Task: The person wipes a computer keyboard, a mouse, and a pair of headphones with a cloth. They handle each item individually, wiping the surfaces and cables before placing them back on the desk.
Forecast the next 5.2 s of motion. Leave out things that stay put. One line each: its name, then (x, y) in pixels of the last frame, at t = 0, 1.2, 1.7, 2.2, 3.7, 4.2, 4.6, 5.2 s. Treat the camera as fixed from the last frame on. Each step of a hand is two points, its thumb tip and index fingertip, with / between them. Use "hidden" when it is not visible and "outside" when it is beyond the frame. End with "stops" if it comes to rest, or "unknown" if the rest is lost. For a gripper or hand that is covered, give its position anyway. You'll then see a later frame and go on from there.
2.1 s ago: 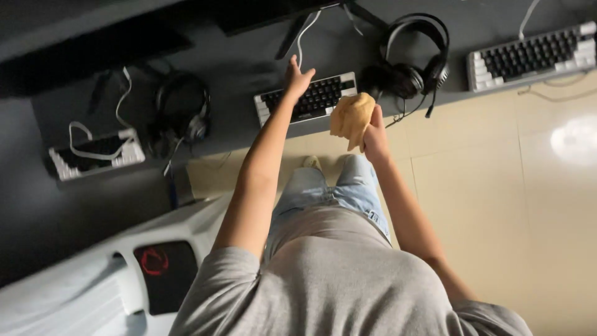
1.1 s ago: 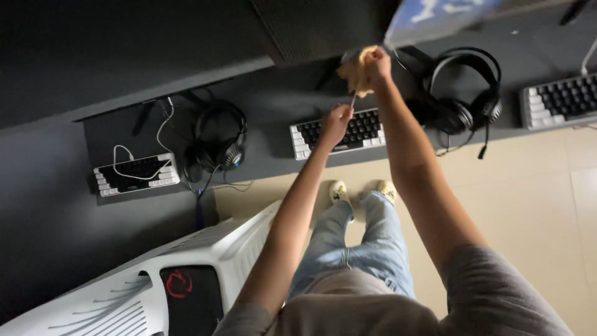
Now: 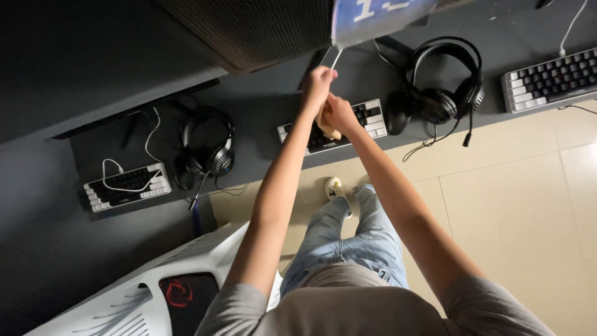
yellow cloth: (326, 123) (331, 102) (355, 101) (334, 143) (350, 139) (355, 141) (312, 141) (333, 126)
black and white keyboard: (332, 130) (332, 130) (331, 134) (344, 138) (340, 145) (334, 145) (342, 142) (331, 145)
left hand: (332, 67)/(334, 69) (317, 73)/(320, 66) (308, 167)/(288, 124) (314, 173)/(291, 126) (328, 182)/(306, 130) (326, 182)/(304, 131) (324, 181)/(298, 130) (321, 179)/(301, 132)
right hand: (324, 108)/(322, 91) (323, 115)/(330, 92) (360, 108)/(358, 94) (323, 168)/(333, 139) (367, 132)/(364, 131) (376, 153)/(359, 139) (305, 153)/(304, 123) (330, 133)/(327, 115)

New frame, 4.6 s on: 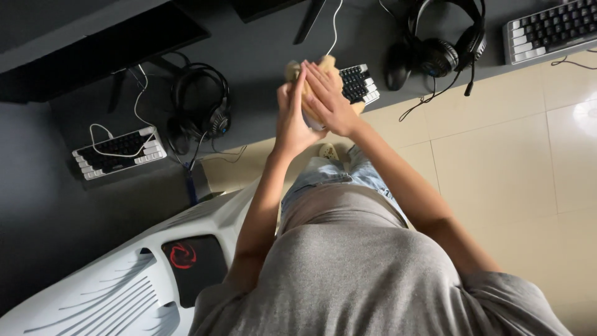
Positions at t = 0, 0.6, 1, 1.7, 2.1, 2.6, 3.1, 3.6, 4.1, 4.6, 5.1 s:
yellow cloth: (314, 84) (335, 73) (323, 86) (366, 90) (366, 86) (370, 72) (338, 94) (326, 95) (346, 79) (347, 79) (362, 62)
black and white keyboard: (345, 91) (335, 95) (342, 95) (338, 99) (337, 99) (331, 100) (333, 100) (340, 94) (333, 99) stops
left hand: (328, 128)/(298, 69) (325, 127)/(302, 72) (323, 129)/(294, 72) (323, 133)/(296, 73) (321, 135)/(295, 74) (321, 133)/(292, 73) (327, 136)/(289, 78) (320, 122)/(291, 80) (317, 133)/(290, 78) (319, 133)/(290, 79) (316, 137)/(287, 88)
right hand: (307, 98)/(304, 65) (333, 80)/(329, 61) (330, 115)/(319, 92) (385, 85)/(373, 84) (379, 78)/(377, 65) (338, 105)/(331, 81) (318, 117)/(328, 84) (308, 122)/(311, 86) (344, 94)/(346, 76) (348, 100)/(349, 77) (367, 75)/(370, 61)

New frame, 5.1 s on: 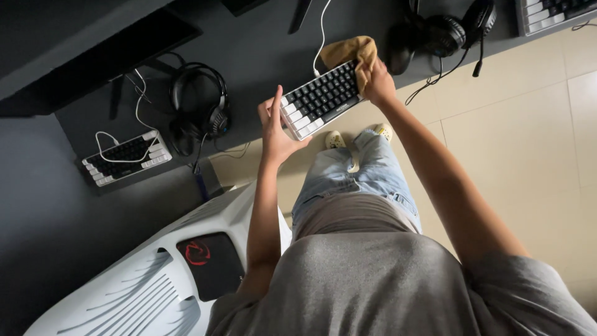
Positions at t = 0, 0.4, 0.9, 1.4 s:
yellow cloth: (354, 56) (364, 81) (386, 99) (420, 117)
black and white keyboard: (328, 97) (324, 96) (325, 94) (315, 110)
left hand: (309, 136)/(277, 88) (292, 134)/(271, 89) (287, 131)/(276, 88) (349, 122)/(344, 81)
right hand: (360, 69)/(363, 55) (375, 95)/(369, 97) (406, 105)/(396, 90) (420, 124)/(414, 98)

